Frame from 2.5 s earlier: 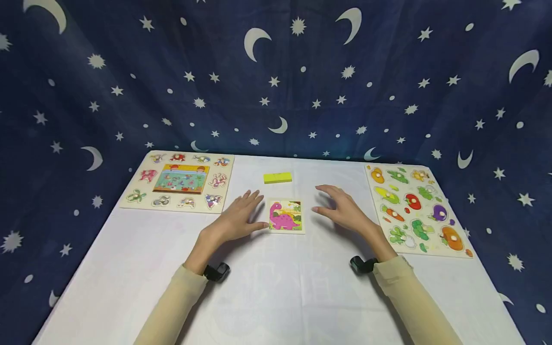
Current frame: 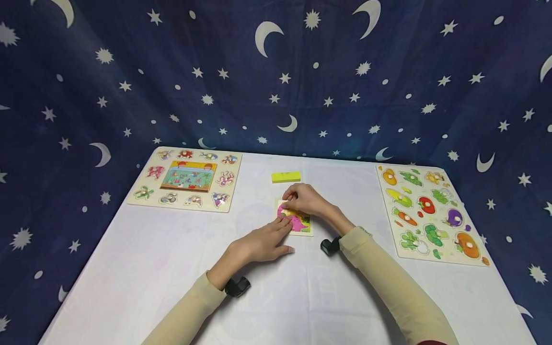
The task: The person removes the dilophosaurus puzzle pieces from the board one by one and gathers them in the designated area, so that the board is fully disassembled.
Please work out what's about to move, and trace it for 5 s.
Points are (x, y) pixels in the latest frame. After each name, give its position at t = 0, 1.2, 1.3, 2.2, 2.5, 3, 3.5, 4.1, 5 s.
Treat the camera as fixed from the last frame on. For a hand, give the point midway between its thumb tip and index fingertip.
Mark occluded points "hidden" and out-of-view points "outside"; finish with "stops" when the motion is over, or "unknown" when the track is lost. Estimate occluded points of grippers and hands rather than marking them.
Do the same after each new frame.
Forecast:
jigsaw piece with pink dinosaur head: (283, 208) (296, 200) (302, 198) (329, 206) stops
right hand: (285, 205) (297, 194) (301, 193) (331, 203) (330, 205) (330, 205) (316, 200) (297, 203) (295, 205)

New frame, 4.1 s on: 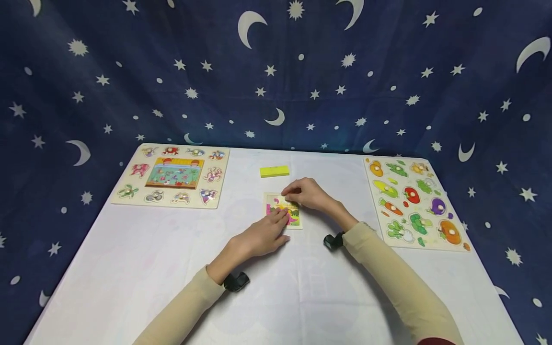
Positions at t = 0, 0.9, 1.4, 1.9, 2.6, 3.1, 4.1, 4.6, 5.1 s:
cream jigsaw piece with small pink patch: (281, 199) (280, 199) (281, 200) (281, 199) (281, 200) (283, 194) (326, 198) (330, 201) (333, 202)
right hand: (286, 197) (284, 199) (286, 197) (284, 195) (284, 196) (286, 191) (327, 195) (332, 197) (336, 198)

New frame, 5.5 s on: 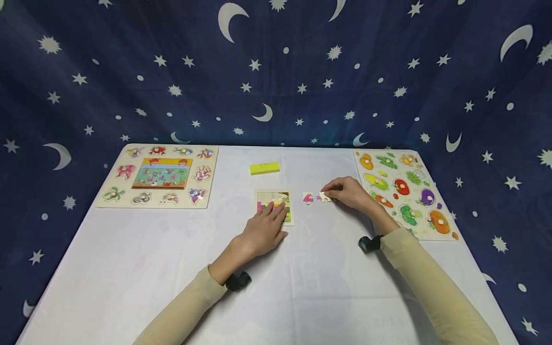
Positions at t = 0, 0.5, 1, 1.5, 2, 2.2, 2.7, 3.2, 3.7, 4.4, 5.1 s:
cream and dark green corner jigsaw piece: (284, 196) (284, 196) (284, 196) (284, 196) (283, 196) (282, 195) (287, 195) (312, 194) (336, 197) (343, 199) (341, 199)
right hand: (327, 193) (322, 191) (298, 193) (287, 195) (286, 194) (286, 194) (289, 188) (315, 187) (338, 191) (346, 193) (335, 189)

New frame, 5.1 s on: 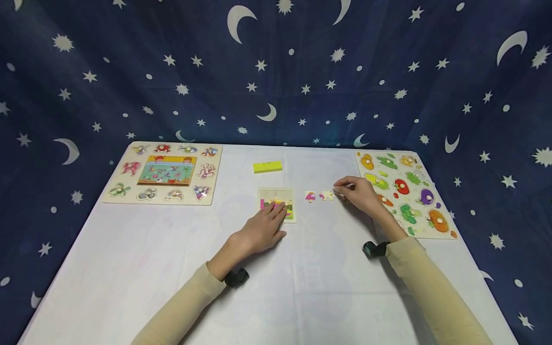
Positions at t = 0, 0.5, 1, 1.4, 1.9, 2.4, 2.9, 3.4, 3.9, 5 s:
pink and green edge jigsaw piece: (264, 203) (264, 203) (264, 203) (264, 203) (264, 203) (264, 203) (265, 202) (267, 198) (283, 194) (312, 209)
right hand: (337, 188) (301, 190) (276, 196) (270, 201) (266, 202) (267, 202) (268, 202) (268, 196) (286, 190) (315, 205)

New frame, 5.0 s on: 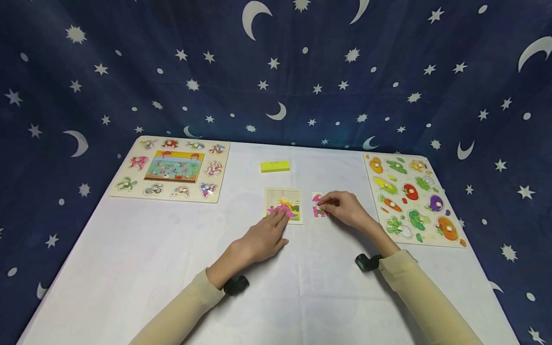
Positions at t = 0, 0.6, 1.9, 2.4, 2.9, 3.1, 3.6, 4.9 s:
pink and yellow jigsaw piece: (283, 205) (283, 205) (284, 205) (287, 201) (311, 205) (320, 207) (337, 210) hidden
right hand: (322, 207) (295, 200) (284, 199) (289, 194) (313, 196) (324, 199) (339, 202) (316, 201)

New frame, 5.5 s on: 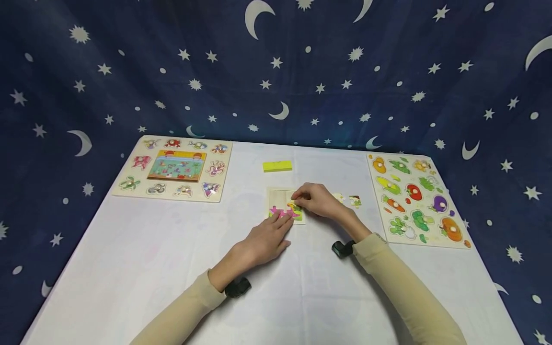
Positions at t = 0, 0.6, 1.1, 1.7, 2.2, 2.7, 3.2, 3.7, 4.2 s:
yellow, orange and green jigsaw piece: (294, 205) (294, 205) (296, 201) (331, 206) (352, 211) (358, 212) stops
right hand: (296, 201) (295, 203) (298, 198) (334, 202) (356, 207) (361, 208) (359, 207) (319, 202) (294, 203)

